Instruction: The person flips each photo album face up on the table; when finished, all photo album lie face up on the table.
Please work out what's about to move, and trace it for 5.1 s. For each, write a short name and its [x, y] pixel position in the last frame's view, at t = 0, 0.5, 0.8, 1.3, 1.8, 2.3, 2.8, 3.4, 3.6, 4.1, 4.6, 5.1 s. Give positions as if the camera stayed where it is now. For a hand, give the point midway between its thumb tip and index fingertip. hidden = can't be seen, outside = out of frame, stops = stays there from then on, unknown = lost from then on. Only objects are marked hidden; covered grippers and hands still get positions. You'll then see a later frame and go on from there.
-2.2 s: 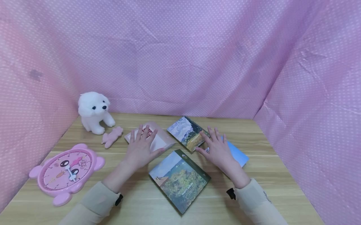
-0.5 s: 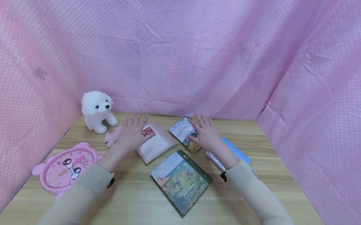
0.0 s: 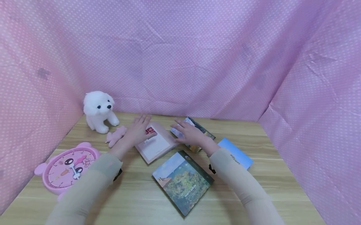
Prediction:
pale pink photo album with red characters: [153, 142] [153, 142] [153, 142] [154, 141] [155, 140] [158, 137] [163, 133] [162, 128] [161, 128] [158, 132] [156, 136] [155, 139]
left hand: [151, 125] [152, 130] [153, 131] [154, 128] [152, 124] [152, 120] [153, 116] [150, 114] [149, 115] [146, 118] [142, 122] [138, 129]
right hand: [171, 133] [168, 142] [167, 142] [167, 140] [168, 138] [169, 135] [171, 133] [166, 133] [165, 133] [165, 137] [164, 142] [164, 146]

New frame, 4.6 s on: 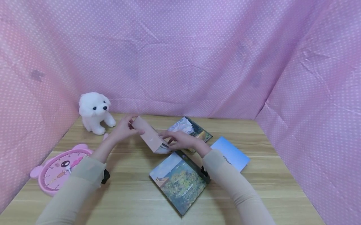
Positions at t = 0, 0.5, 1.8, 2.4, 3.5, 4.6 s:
pale pink photo album with red characters: [152, 136] [151, 139] [152, 144] [149, 146] [156, 147] [156, 147]
left hand: [138, 123] [135, 129] [136, 139] [132, 142] [165, 124] [179, 129]
right hand: [160, 142] [161, 146] [165, 147] [163, 147] [195, 130] [204, 134]

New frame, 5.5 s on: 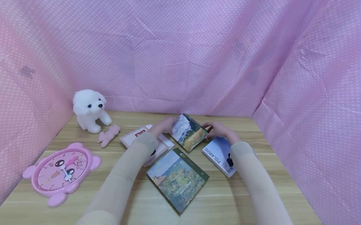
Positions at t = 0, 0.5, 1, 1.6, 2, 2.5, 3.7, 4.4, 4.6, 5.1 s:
small photo album with clouds and wheat field painting: [187, 132] [186, 131] [186, 130] [188, 128] [191, 122] [190, 122] [185, 124] [184, 130] stops
left hand: [174, 126] [174, 122] [174, 117] [178, 112] [181, 108] [179, 108] [172, 114] [169, 120] [168, 122] [170, 125]
right hand: [202, 132] [202, 128] [202, 126] [201, 124] [201, 122] [200, 123] [194, 130] [193, 138] [193, 139] [193, 141]

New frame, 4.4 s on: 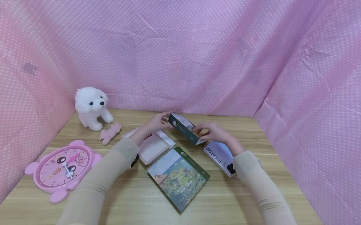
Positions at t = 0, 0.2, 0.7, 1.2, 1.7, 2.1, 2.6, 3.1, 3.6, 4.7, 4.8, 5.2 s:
large green photo album with coastal painting: [179, 178] [179, 178] [179, 178] [179, 178] [179, 178] [179, 178] [179, 178] [179, 178] [179, 178] [184, 178] [185, 177] [189, 173]
left hand: [170, 119] [170, 121] [172, 124] [172, 124] [171, 127] [172, 127] [172, 138] [177, 153] [176, 156] [178, 153] [179, 152] [180, 148]
right hand: [194, 137] [194, 138] [195, 140] [194, 142] [190, 143] [193, 142] [197, 153] [197, 170] [196, 177] [203, 174] [203, 174] [207, 169]

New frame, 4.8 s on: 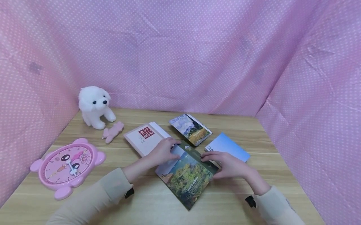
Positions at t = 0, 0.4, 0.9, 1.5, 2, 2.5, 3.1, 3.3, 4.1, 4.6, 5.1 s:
large green photo album with coastal painting: [186, 176] [191, 171] [197, 163] [201, 154] [199, 154] [195, 156] [187, 162] [187, 165] [187, 171] [185, 174] [185, 175]
left hand: [180, 151] [181, 147] [184, 142] [185, 134] [183, 137] [177, 140] [170, 150] [169, 153] [171, 162] [170, 167] [168, 170]
right hand: [204, 172] [208, 167] [213, 162] [211, 161] [208, 164] [203, 169] [198, 173] [197, 176] [196, 184] [194, 187] [193, 189]

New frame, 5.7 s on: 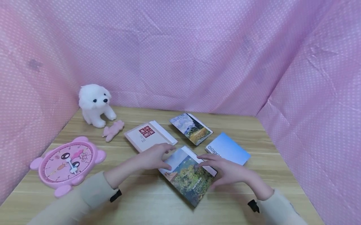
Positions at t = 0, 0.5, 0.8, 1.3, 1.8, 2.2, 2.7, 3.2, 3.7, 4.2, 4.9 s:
blue Polaroid photo album: [228, 151] [228, 151] [228, 151] [228, 151] [229, 154] [229, 154] [229, 154] [229, 153] [232, 150] [236, 147] [233, 151]
left hand: [173, 159] [191, 144] [205, 143] [216, 144] [218, 143] [218, 145] [219, 143] [218, 138] stops
right hand: [203, 180] [223, 162] [233, 156] [246, 154] [245, 156] [246, 157] [247, 155] [248, 150] [249, 146] [248, 148] [243, 155]

